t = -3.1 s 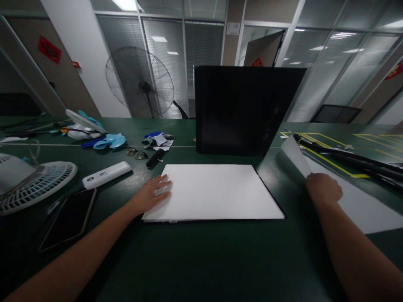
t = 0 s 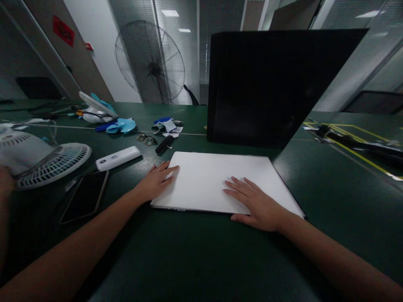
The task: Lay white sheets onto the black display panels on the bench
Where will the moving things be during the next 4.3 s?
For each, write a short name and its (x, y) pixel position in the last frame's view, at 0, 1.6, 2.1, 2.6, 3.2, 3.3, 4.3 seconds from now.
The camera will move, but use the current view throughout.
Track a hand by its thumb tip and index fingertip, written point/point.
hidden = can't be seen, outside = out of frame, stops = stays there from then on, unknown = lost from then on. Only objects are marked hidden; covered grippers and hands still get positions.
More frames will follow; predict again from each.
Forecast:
black display panel: hidden (230, 180) (306, 189) outside (375, 183) (362, 178) (362, 186)
thin white sheet with tabs: (224, 181) (230, 175) hidden hidden hidden hidden hidden
right hand: (232, 220)/(223, 191) (254, 197)/(245, 195) unknown

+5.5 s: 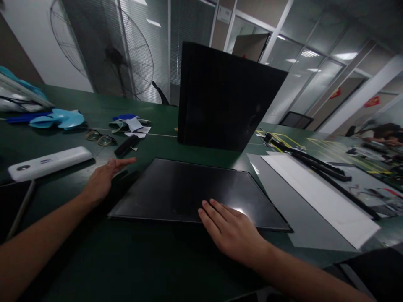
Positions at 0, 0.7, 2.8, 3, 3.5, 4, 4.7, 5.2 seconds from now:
black display panel: (198, 193) (196, 183) stops
opaque white sheet: (318, 193) (318, 193) (318, 193) (318, 193) (318, 193) (318, 193) (318, 193) (305, 185)
pale translucent film: hidden hidden hidden (295, 193) (294, 197) (242, 182) (194, 183) (194, 183)
left hand: (117, 158)/(133, 161) (146, 190)/(153, 175) (147, 187)/(149, 174) (149, 186)/(149, 174) (149, 184)/(148, 173) (143, 178)/(142, 161) (148, 182)/(144, 174) (147, 182)/(145, 172)
right hand: (209, 227)/(198, 213) (251, 169)/(256, 164) (261, 166)/(269, 166) (258, 173)/(266, 172) (255, 172)/(262, 173) (208, 191)/(208, 193) (232, 167)/(231, 156) (267, 175)/(273, 173)

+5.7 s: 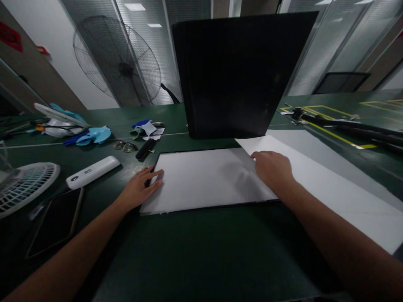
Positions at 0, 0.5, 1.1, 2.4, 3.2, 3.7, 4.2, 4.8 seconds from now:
opaque white sheet: (318, 185) (310, 187) (232, 183) (211, 177) (209, 178) (209, 178) hidden hidden
thin white sheet with tabs: (327, 155) (327, 155) (327, 155) (327, 155) (292, 159) (249, 175) (211, 175) (211, 177)
right hand: (260, 162)/(255, 160) (248, 163)/(255, 158) (199, 238)/(186, 207) (202, 210)/(192, 192) (244, 167)/(253, 164) (242, 169)/(239, 162) (205, 203)/(204, 183) (204, 214)/(200, 186)

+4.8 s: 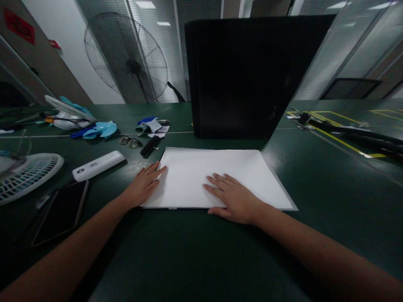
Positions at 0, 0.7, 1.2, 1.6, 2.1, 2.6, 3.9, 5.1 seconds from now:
thin white sheet with tabs: (217, 177) (216, 178) (215, 177) (215, 177) (219, 169) (222, 168) (224, 166) hidden
left hand: (159, 178)/(165, 168) (159, 181)/(165, 167) (161, 187)/(166, 168) (161, 185)/(165, 168) (156, 180)/(164, 167) (157, 178)/(168, 168) (159, 186)/(171, 175) (167, 182)/(171, 167)
right hand: (208, 214)/(204, 185) (206, 213)/(203, 185) (206, 215)/(203, 184) (209, 210)/(203, 206) (222, 206)/(214, 202) (219, 193)/(218, 191) (232, 189)/(233, 186) unknown

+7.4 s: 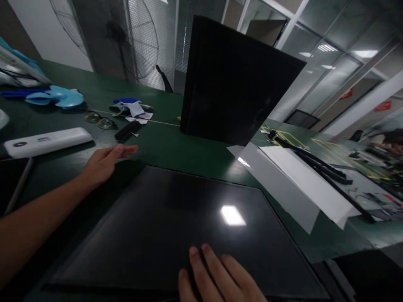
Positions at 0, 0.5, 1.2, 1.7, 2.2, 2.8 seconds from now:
black display panel: (192, 226) (199, 191) stops
glossy gray translucent film: (277, 185) (277, 185) (273, 196) (212, 192) (210, 189) (203, 183)
left hand: (127, 145)/(137, 149) (145, 176)/(145, 158) (147, 168)/(143, 153) (155, 178)/(155, 160) (151, 177)/(152, 160) (150, 174)/(153, 160)
right hand: (176, 293)/(176, 271) (239, 160)/(243, 154) (230, 171)/(232, 170) (181, 226)/(177, 199) (193, 218)/(180, 200) (208, 185)/(202, 175)

